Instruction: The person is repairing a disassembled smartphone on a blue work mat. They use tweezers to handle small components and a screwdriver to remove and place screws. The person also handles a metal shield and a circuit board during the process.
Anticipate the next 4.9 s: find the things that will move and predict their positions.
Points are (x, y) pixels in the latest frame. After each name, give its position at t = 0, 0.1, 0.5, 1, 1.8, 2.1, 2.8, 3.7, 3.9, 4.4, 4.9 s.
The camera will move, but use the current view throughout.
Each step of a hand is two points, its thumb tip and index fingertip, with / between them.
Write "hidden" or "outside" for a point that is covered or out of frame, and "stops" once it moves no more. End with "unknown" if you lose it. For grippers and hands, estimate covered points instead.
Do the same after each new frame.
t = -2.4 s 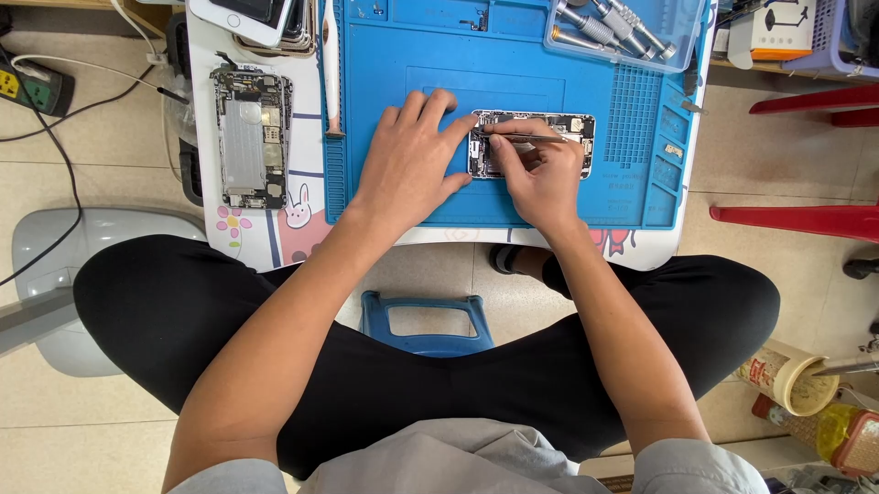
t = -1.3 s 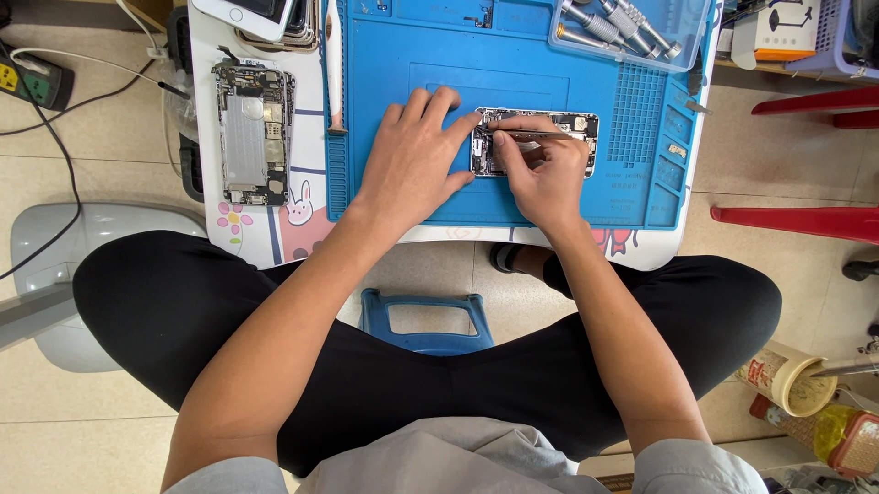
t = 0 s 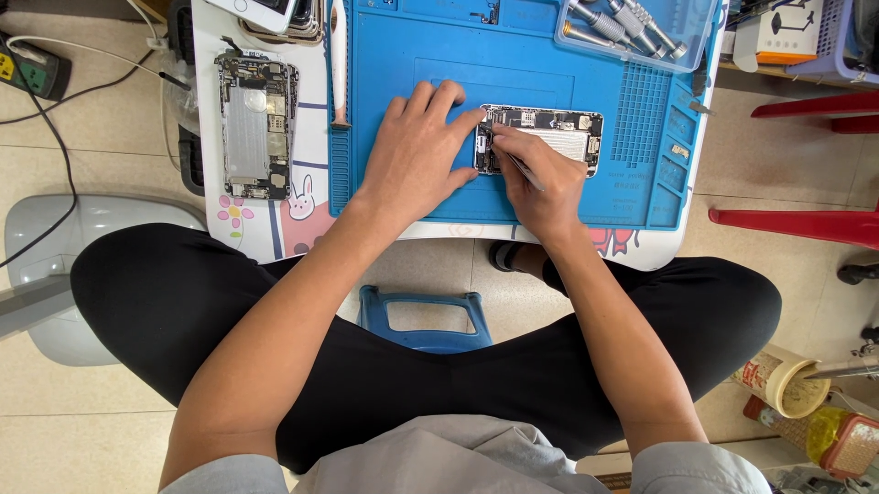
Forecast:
metal tweezers: (521, 165) (520, 162) (571, 147) (552, 164) (549, 164) (549, 163) (549, 164) (549, 171) (548, 171) (548, 170) (551, 130)
right hand: (503, 142)/(496, 142) (505, 142)/(499, 138) (543, 146)/(535, 140) (525, 169)/(519, 162) (522, 170)/(520, 162) (522, 169)/(520, 161) (523, 168)/(520, 162) (525, 173)/(517, 164) (525, 172)/(517, 165) (525, 172)/(518, 164) (515, 126)/(509, 125)

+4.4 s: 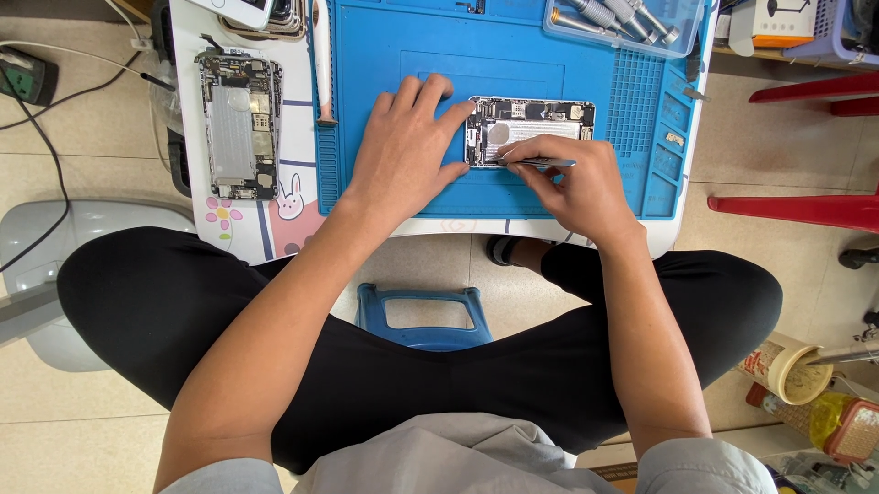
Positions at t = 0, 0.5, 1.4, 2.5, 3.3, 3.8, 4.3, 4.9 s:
metal tweezers: (538, 162) (540, 121) (529, 122) (642, 102) (605, 153) stops
silver precision screwdriver: (622, 11) (622, 11) (622, 11) (622, 11) (622, 11) (623, 5) (635, 30) (549, 59)
right hand: (515, 165)/(508, 157) (504, 119)/(497, 117) (495, 118)/(488, 118) (610, 87)/(607, 83) (652, 72)/(645, 50) (638, 17)/(641, 12) (642, 26)/(647, 26) (538, 79)/(567, 28)

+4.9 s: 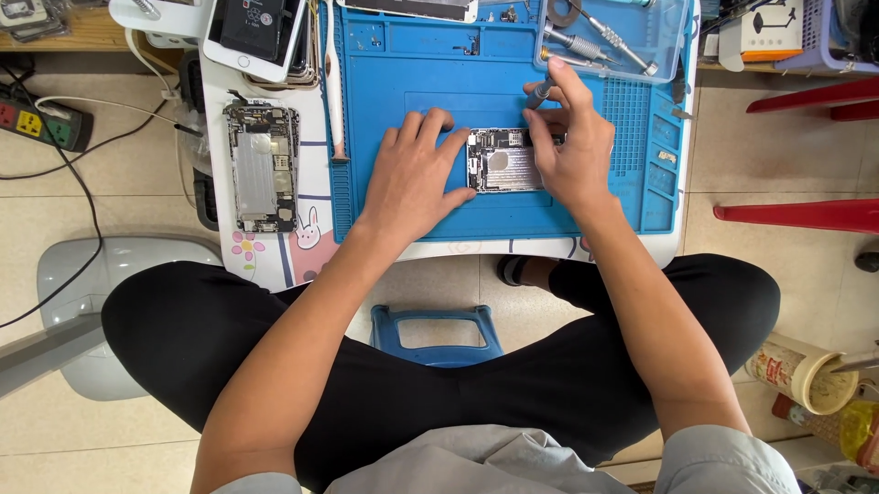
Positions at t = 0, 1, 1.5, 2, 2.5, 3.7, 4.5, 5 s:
silver precision screwdriver: (540, 93) (500, 116) (499, 117) (488, 125) (485, 126) (486, 128) (479, 125) (487, 125)
right hand: (532, 110)/(554, 67) (485, 136)/(524, 85) (483, 137)/(520, 89) (479, 143)/(502, 101) (480, 117)/(487, 113) (474, 125)/(493, 119) (478, 119)/(482, 116) (478, 118)/(494, 124)

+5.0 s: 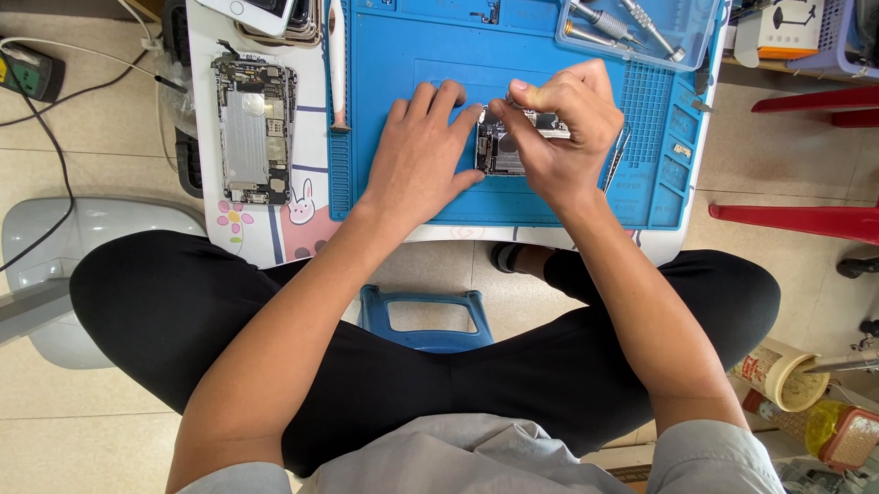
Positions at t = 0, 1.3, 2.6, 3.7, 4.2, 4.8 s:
open phone housing with silver interior: (538, 143) (548, 142) (538, 139) (370, 101) (404, 167) (404, 167)
silver precision screwdriver: (508, 100) outside (627, 11) stops
left hand: (481, 174)/(473, 106) (480, 175)/(486, 114) (450, 144)/(460, 91) (186, 305)/(125, 286) (138, 300)/outside (202, 332)/(106, 322)
right hand: (497, 92)/(515, 99) (718, 1)/outside (561, 189)/(557, 115) (332, 142)/(410, 97) (558, 276)/(604, 241) (708, 309)/(742, 298)

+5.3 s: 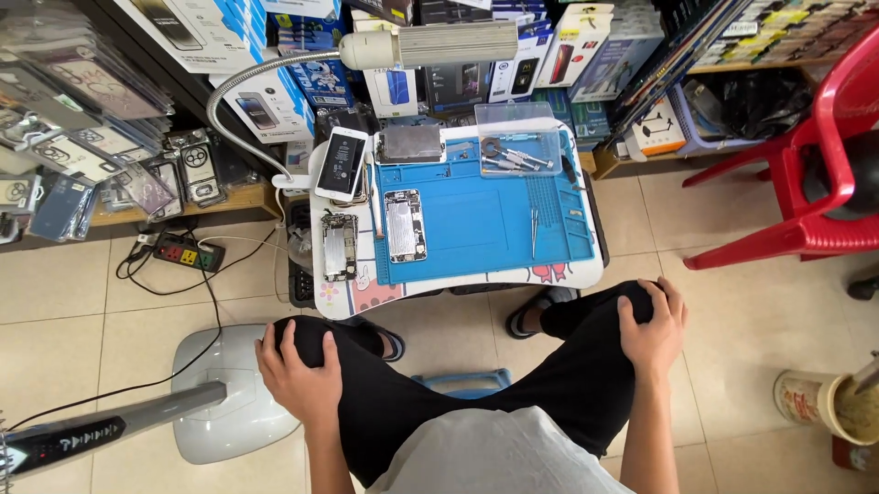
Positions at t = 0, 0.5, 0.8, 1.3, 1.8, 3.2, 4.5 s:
left hand: (324, 335)/(292, 325) (303, 304)/(291, 298) (266, 313)/(277, 323) (284, 317)/(295, 329) (252, 315)/(260, 327) (447, 362)/(467, 358) (475, 347)/(478, 344)
right hand: (627, 300)/(639, 282) (644, 265)/(638, 264) (669, 263)/(651, 278) (684, 268)/(658, 281) (691, 260)/(663, 273) (570, 291)/(580, 288) (417, 166)/(397, 133)

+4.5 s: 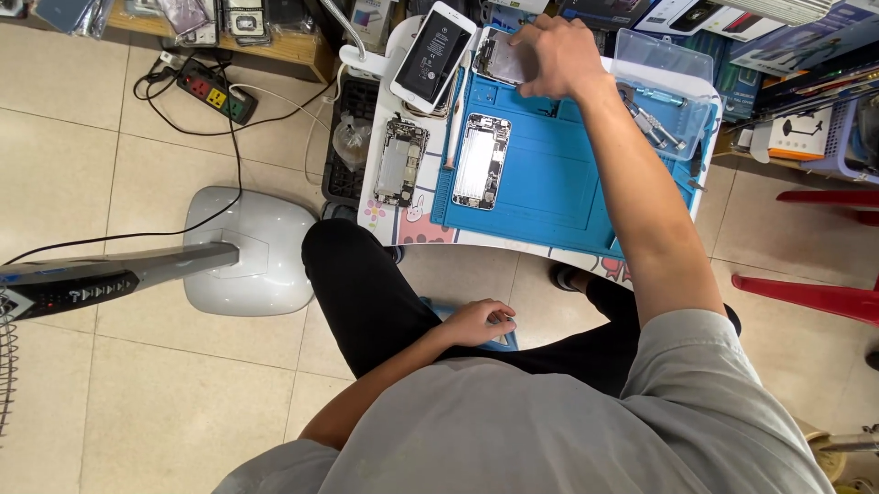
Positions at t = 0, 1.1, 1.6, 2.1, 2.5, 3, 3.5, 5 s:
phone screen assembly with metal back plate: (514, 60) (566, 167) (555, 179) (554, 186) (555, 187) (545, 190) stops
left hand: (514, 325)/(514, 318) (523, 160)/(532, 145) (539, 174)/(546, 147) (538, 162)/(544, 148) (544, 168)/(553, 155) (540, 177)/(549, 160) (532, 178)/(542, 154) (540, 166)/(538, 147)
right hand: (521, 93)/(513, 38) (558, 189)/(582, 160) (547, 199)/(571, 172) (545, 199)/(580, 167) (544, 198)/(582, 164) (533, 195)/(572, 158) (534, 196)/(574, 160) (559, 171)/(573, 158)

